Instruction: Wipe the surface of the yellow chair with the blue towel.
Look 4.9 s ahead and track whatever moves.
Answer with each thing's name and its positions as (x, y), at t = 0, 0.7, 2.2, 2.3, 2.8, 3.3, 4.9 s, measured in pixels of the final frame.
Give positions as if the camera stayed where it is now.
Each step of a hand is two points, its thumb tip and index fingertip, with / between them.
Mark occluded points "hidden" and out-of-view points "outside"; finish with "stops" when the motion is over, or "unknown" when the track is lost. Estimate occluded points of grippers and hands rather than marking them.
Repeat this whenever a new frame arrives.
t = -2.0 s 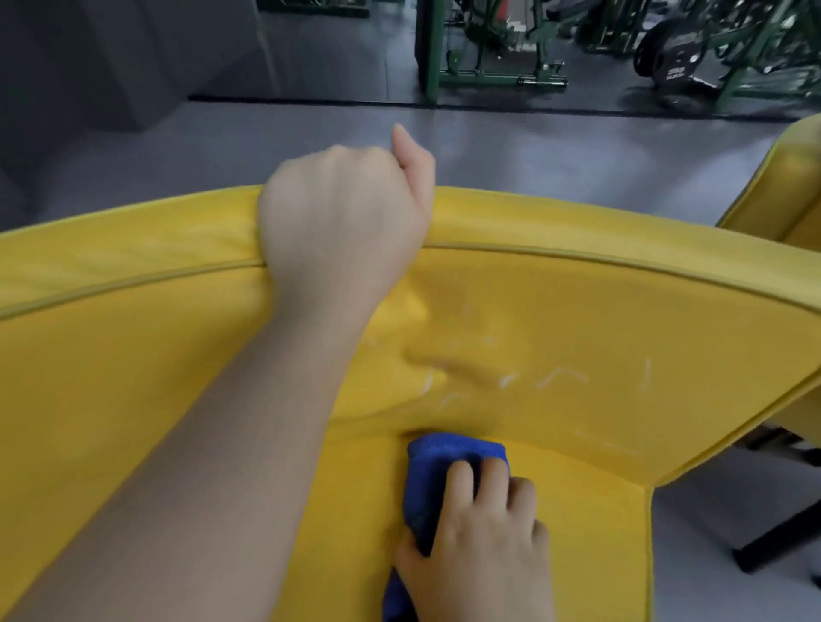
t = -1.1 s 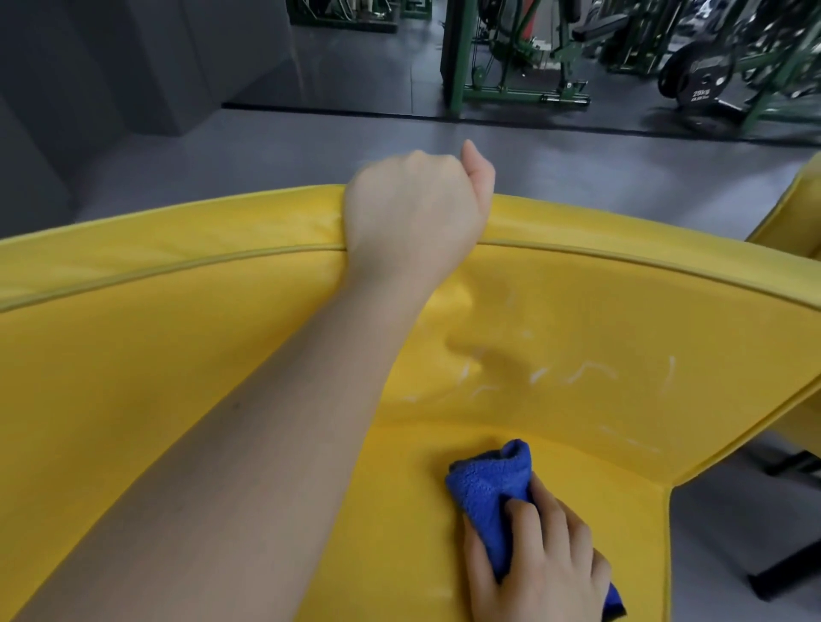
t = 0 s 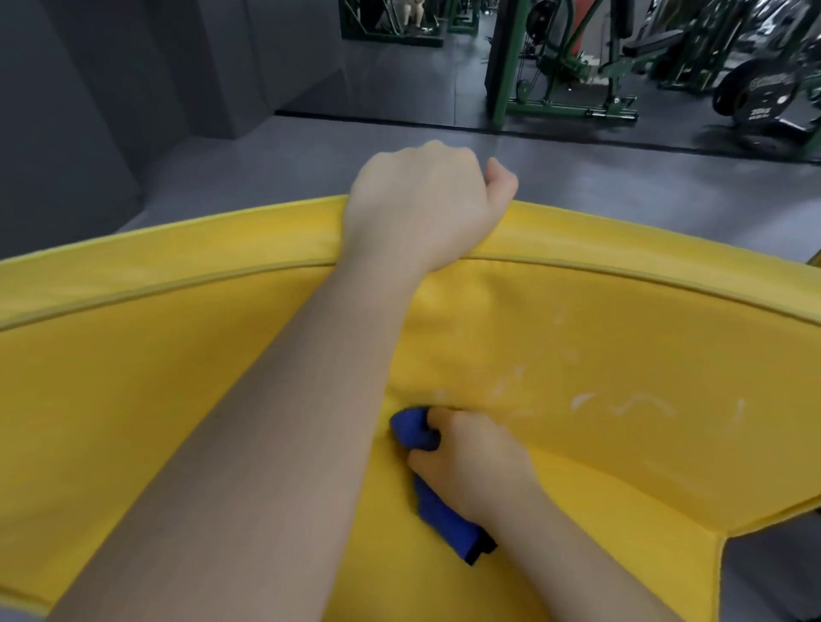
blue towel: (436, 494) (442, 444) (510, 385) (501, 341) (529, 328) (580, 343) (567, 493)
right hand: (428, 436)/(437, 435) (464, 377)/(482, 387) (542, 312)/(563, 321) (539, 317)/(551, 306) (559, 302)/(579, 278) (623, 322)/(641, 296) (588, 458)/(587, 450)

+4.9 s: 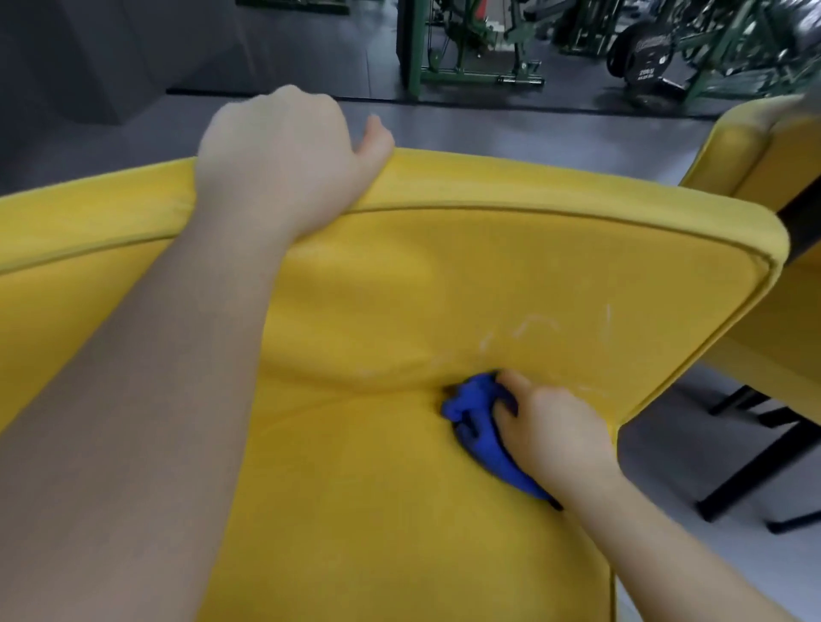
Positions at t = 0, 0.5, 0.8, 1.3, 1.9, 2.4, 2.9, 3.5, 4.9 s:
blue towel: (485, 430) (453, 423) (457, 395) (471, 418) (495, 428) (485, 420) (495, 439) (556, 290) (565, 281)
right hand: (500, 394)/(500, 388) (472, 383)/(475, 373) (488, 371)/(491, 353) (501, 411)/(499, 381) (521, 388)/(523, 397) (516, 380)/(521, 383) (520, 365)/(519, 361) (598, 237)/(605, 229) (597, 235)/(604, 250)

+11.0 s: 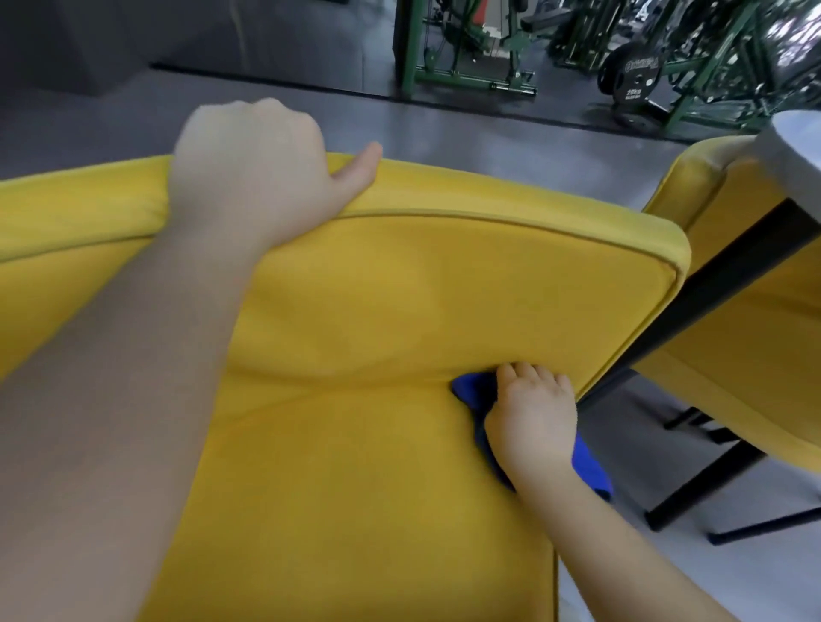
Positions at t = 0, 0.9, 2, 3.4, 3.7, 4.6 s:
blue towel: hidden (391, 417) (297, 411) (462, 252) (383, 267) (364, 318)

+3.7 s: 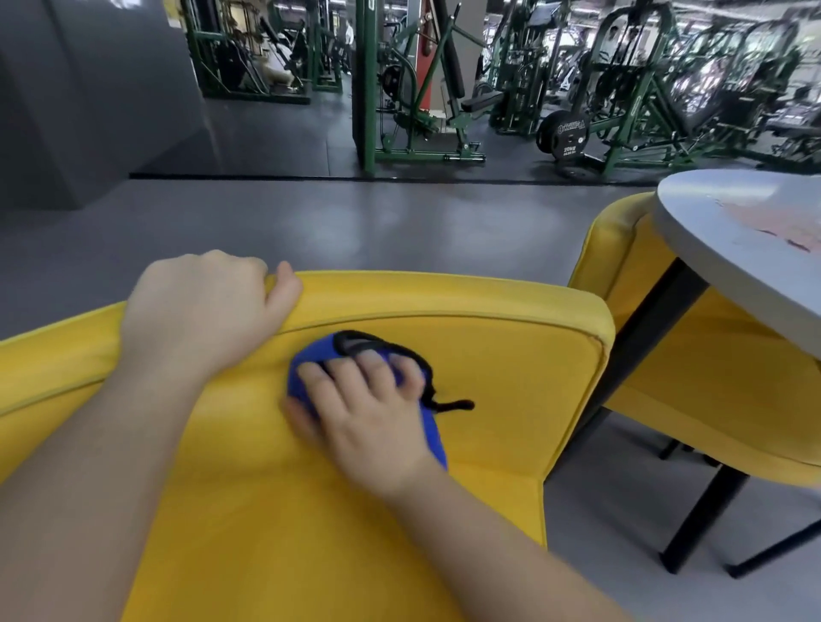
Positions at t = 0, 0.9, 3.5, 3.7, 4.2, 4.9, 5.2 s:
blue towel: (346, 357) (337, 404) (300, 515) (355, 478) (102, 584) (34, 567) (226, 545)
left hand: (284, 259)/(249, 292) (286, 257)/(255, 297) (295, 258)/(281, 282) (190, 302)/(155, 288) (48, 328)/outside (48, 329)/outside (52, 327)/outside
right hand: (308, 387)/(317, 361) (336, 430)/(316, 412) (370, 424)/(387, 419) (363, 466)/(388, 461) (128, 537)/(148, 543) (83, 509)/(115, 477) (274, 498)/(274, 497)

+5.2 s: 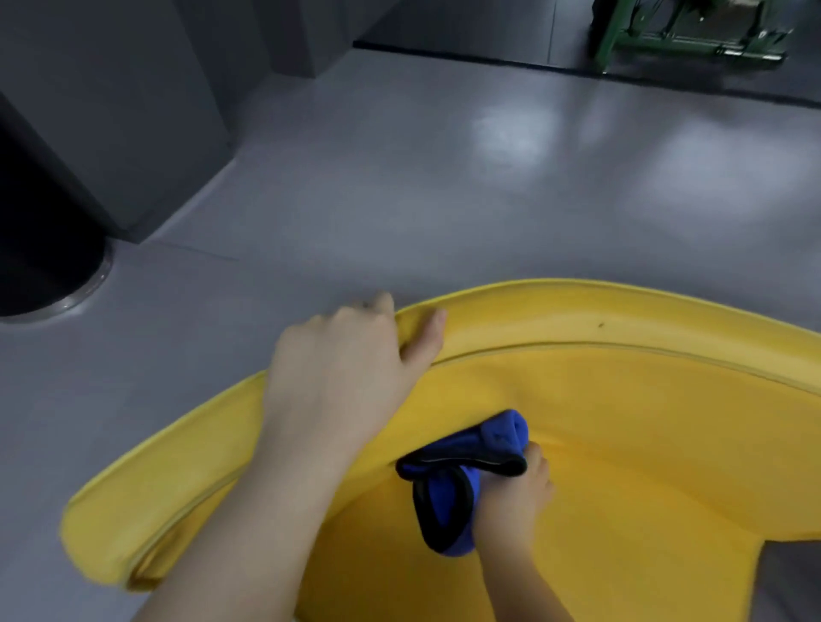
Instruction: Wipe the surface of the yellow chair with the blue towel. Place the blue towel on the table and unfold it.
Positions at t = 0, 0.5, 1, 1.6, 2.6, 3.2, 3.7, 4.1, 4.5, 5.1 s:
blue towel: (457, 472) (456, 489) (499, 541) hidden hidden hidden hidden hidden hidden hidden
left hand: (434, 312)/(374, 345) (444, 336)/(420, 301) (587, 494)/(557, 337) unknown
right hand: (499, 456)/(496, 452) (480, 470)/(521, 439) (511, 444)/(505, 442) unknown

